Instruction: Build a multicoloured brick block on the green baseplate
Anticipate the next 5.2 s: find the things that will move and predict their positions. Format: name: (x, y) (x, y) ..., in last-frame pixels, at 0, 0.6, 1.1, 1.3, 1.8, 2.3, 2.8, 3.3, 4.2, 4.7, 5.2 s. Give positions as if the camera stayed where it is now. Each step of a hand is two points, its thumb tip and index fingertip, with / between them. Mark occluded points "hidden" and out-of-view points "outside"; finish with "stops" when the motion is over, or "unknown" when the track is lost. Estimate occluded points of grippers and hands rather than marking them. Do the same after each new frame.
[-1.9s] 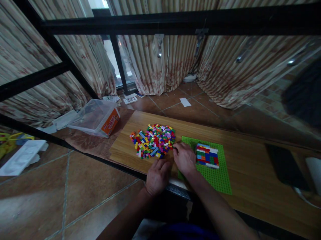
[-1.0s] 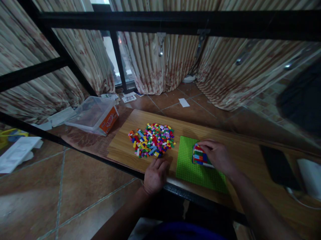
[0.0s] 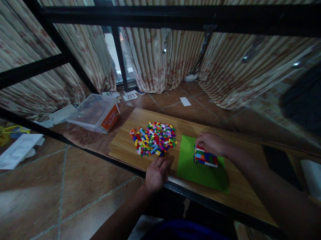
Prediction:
right hand: (200, 144)/(197, 148) (198, 142)/(194, 144) (199, 144)/(195, 147) (199, 145)/(195, 147) (199, 144)/(196, 149) (200, 145)/(197, 149) (202, 144)/(197, 148) (199, 143)/(193, 147) (171, 137)/(168, 135) (219, 145)/(212, 143) (213, 146)/(206, 146)

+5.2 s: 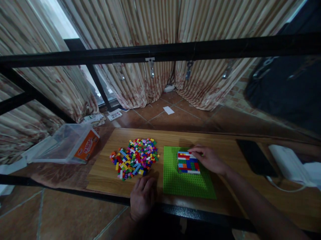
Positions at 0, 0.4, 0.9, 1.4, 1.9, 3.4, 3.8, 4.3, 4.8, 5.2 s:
small green brick: hidden hidden hidden hidden hidden (156, 158) (162, 183) (179, 182) (195, 151) (191, 152)
left hand: (151, 186)/(155, 180) (151, 185)/(156, 181) (151, 186)/(156, 182) (152, 187)/(156, 183) (153, 187)/(157, 184) (153, 186)/(156, 181) (163, 186)/(166, 184) (176, 186)/(180, 190) (163, 181)/(164, 179) (163, 181)/(165, 179)
right hand: (192, 153)/(187, 154) (190, 153)/(187, 153) (191, 153)/(189, 153) (184, 146)/(182, 146) (158, 145)/(153, 144) (159, 159)/(155, 159) (165, 183)/(160, 180) (184, 182)/(178, 179) (196, 153)/(193, 151) (194, 153)/(191, 154)

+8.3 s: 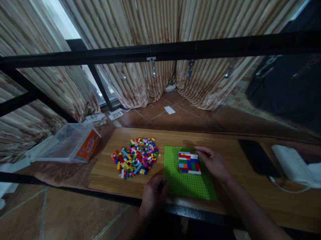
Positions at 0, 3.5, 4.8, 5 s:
small green brick: (165, 182) (193, 182) (191, 158) (192, 157)
left hand: (166, 184)/(168, 182) outside/(154, 227) (172, 181)/(175, 170) (173, 182)/(175, 171)
right hand: (198, 152)/(194, 148) (195, 187)/(192, 179) (192, 158)/(191, 157) (192, 160)/(192, 155)

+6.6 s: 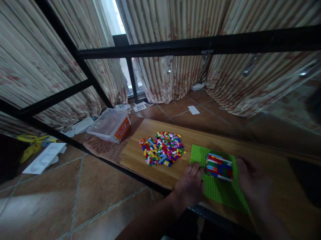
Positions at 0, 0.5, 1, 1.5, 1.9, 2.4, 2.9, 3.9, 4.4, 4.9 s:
small yellow brick: (167, 163) (167, 163) (167, 161) (193, 175) (202, 195) (198, 183) (175, 171) (182, 183) (221, 179) (236, 163)
small dark blue brick: hidden (170, 166) (170, 163) (195, 177) (204, 197) (208, 185) (178, 164) hidden hidden hidden
right hand: (235, 159)/(232, 157) (167, 166)/(165, 163) (169, 162)/(169, 161) (196, 178)/(193, 174) (205, 196)/(202, 192) (210, 185)/(206, 181) (180, 168)/(176, 165) (184, 182)/(180, 181) (225, 180)/(222, 177) (238, 166)/(236, 164)

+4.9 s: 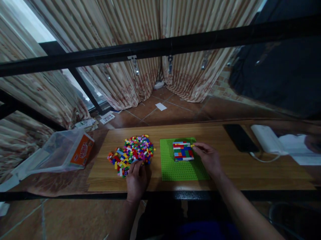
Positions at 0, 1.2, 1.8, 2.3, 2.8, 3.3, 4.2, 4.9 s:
pile of loose multicoloured bricks: (132, 153) (132, 153) (132, 153) (132, 153) (132, 153) (132, 153) (138, 155) (138, 156)
left hand: (142, 166)/(143, 162) (144, 166)/(145, 163) (143, 167)/(146, 163) (143, 168)/(146, 163) (146, 172)/(149, 168) (147, 174)/(150, 172) (116, 153)/(114, 148) (119, 150)/(121, 147)
right hand: (193, 147)/(193, 146) (189, 145)/(189, 141) (190, 146)/(190, 142) (185, 140)/(185, 134) (171, 154)/(174, 140) (172, 154)/(173, 140) (139, 139)/(139, 138) (138, 144)/(136, 145)

